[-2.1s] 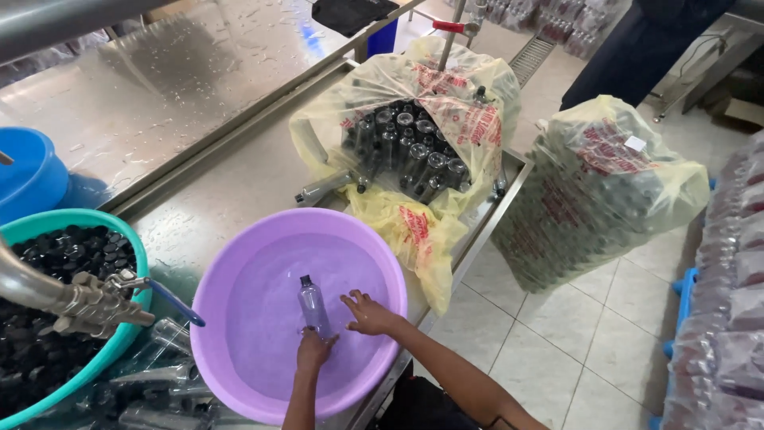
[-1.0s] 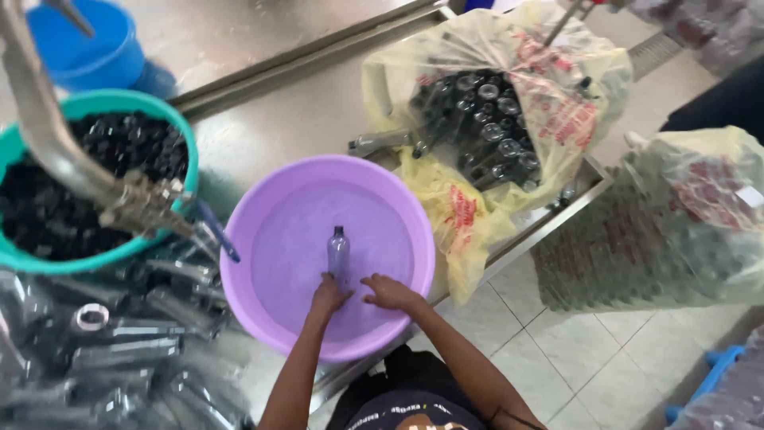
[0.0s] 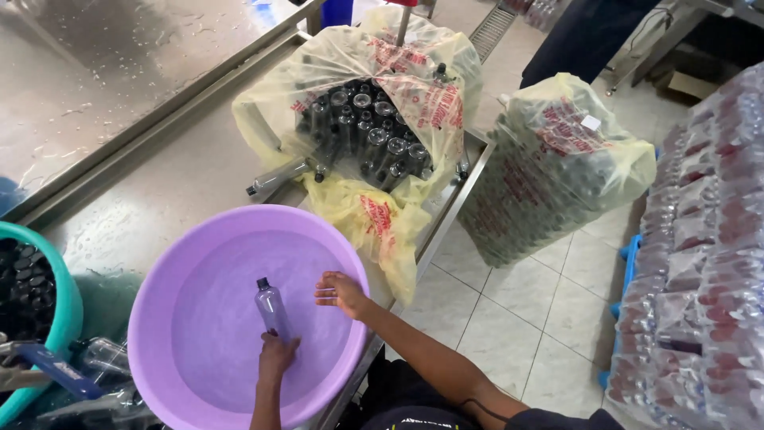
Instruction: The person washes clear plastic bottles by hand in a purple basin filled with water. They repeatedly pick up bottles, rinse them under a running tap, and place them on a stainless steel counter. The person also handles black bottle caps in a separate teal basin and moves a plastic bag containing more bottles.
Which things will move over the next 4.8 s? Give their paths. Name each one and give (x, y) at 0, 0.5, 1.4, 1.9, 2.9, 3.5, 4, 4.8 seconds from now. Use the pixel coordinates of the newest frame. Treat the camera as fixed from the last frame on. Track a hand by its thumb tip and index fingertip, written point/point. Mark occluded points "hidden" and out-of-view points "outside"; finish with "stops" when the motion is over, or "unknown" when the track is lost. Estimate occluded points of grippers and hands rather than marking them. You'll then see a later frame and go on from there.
clear plastic bottle with black neck: (272, 311) (280, 304) (278, 301) (283, 300) (312, 275) (334, 281) (387, 232) (387, 232)
left hand: (300, 335)/(271, 335) (302, 336)/(272, 337) (300, 335)/(272, 337) (300, 335)/(271, 337) (284, 310)/(272, 305) (282, 312)/(298, 321) (235, 314)/(254, 300) (223, 338)/(225, 330)
right hand: (321, 274)/(322, 275) (322, 277)/(320, 278) (316, 285)/(315, 282) (315, 349)/(307, 334) (319, 276)/(319, 276) (300, 311)/(296, 297) (300, 293)/(305, 272) (316, 287)/(316, 282)

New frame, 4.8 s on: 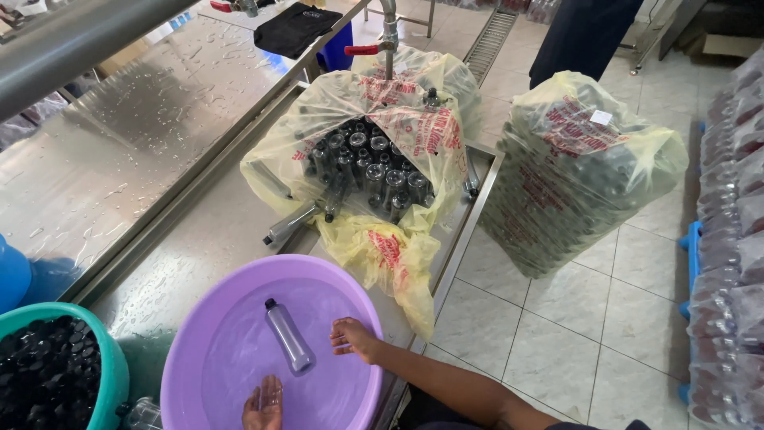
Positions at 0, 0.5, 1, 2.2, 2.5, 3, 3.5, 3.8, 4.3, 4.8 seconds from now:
clear plastic bottle with black neck: (289, 337) (289, 337) (289, 337) (289, 337) (310, 257) (279, 273) (223, 285) (133, 316) (127, 390) (127, 393)
left hand: (253, 390)/(256, 381) (278, 367)/(294, 359) (257, 387)/(261, 386) (272, 348)/(287, 338) (281, 324)/(290, 314) (279, 319)/(285, 316) (299, 359)/(287, 351) (260, 388)/(260, 376) (269, 403)/(264, 397) (276, 396)/(275, 391)
right hand: (332, 332)/(332, 327) (334, 403)/(322, 385) (324, 368)/(322, 354) (330, 399)/(322, 386) (328, 399)/(320, 387) (313, 357)/(306, 358) (282, 359)/(274, 307) (285, 304)/(285, 278) (289, 324)/(289, 335) (289, 315)/(285, 329)

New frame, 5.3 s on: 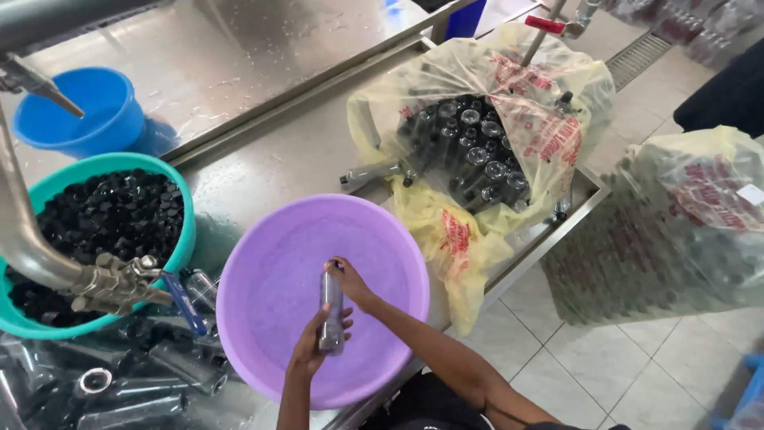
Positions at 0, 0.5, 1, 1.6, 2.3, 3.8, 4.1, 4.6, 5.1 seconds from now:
clear plastic bottle with black neck: (332, 308) (306, 303) (336, 308) (333, 330) (335, 307) (335, 316) (343, 309) (332, 303) (338, 306)
left hand: (326, 313)/(346, 312) (299, 286)/(314, 290) (323, 289)/(337, 292) (351, 313)/(337, 301) (351, 305)/(335, 298) (353, 305)/(328, 291) (353, 310)/(331, 287) (297, 315)/(302, 311) (322, 325)/(313, 309)
right hand: (329, 267)/(333, 264) (311, 266)/(297, 274) (316, 285)/(321, 273) (330, 272)/(329, 272) (333, 279)/(333, 279) (327, 285)/(336, 272) (330, 284)/(346, 253) (328, 271)/(328, 267) (345, 268)/(353, 269)

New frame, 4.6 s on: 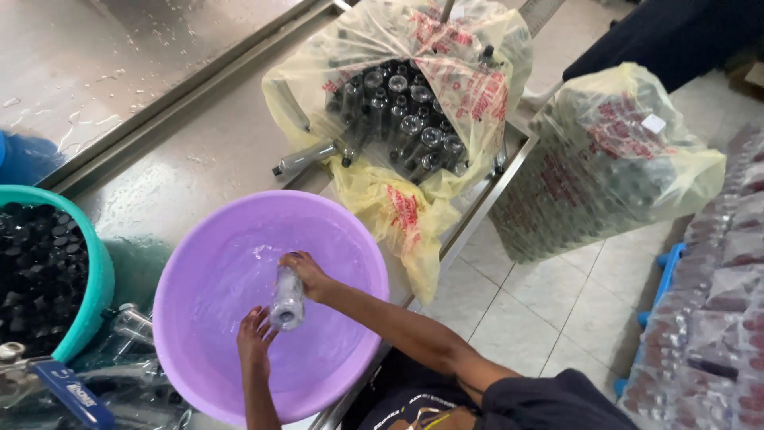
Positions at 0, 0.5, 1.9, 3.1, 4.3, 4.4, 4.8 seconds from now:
clear plastic bottle with black neck: (288, 296) (297, 296) (250, 310) (84, 416) outside outside hidden
left hand: (254, 316)/(260, 310) (283, 319)/(270, 305) (194, 303)/(213, 300) outside/(17, 425) outside outside (226, 350)/(221, 341)
right hand: (274, 265)/(275, 261) (294, 256)/(303, 256) (298, 253)/(285, 257) (321, 340)/(325, 336) (315, 353)/(314, 346) (296, 373)/(290, 363) (298, 320)/(290, 317)

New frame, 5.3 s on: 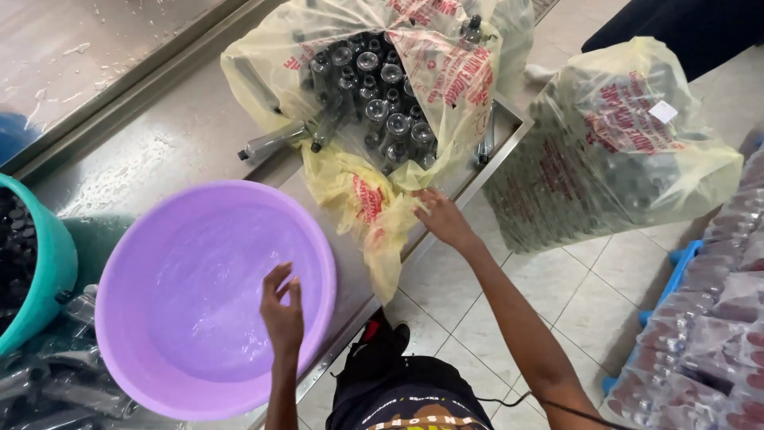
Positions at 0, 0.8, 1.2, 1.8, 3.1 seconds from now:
clear plastic bottle with black neck: (273, 142) (273, 142) (325, 130) (284, 123) (228, 249)
clear plastic bottle with black neck: (327, 122) (327, 122) (338, 140) (311, 151) (248, 230)
clear plastic bottle with black neck: (257, 85) (257, 85) (257, 85) (260, 80) (174, 263)
left hand: (298, 282)/(286, 265) (280, 140)/(278, 129) (351, 134)/(334, 138) (328, 150)/(306, 154) (316, 209)/(301, 194)
right hand: (410, 206)/(410, 196) (398, 158)/(392, 150) (385, 133)/(378, 129) (282, 95)/(274, 82) (373, 194)/(367, 185)

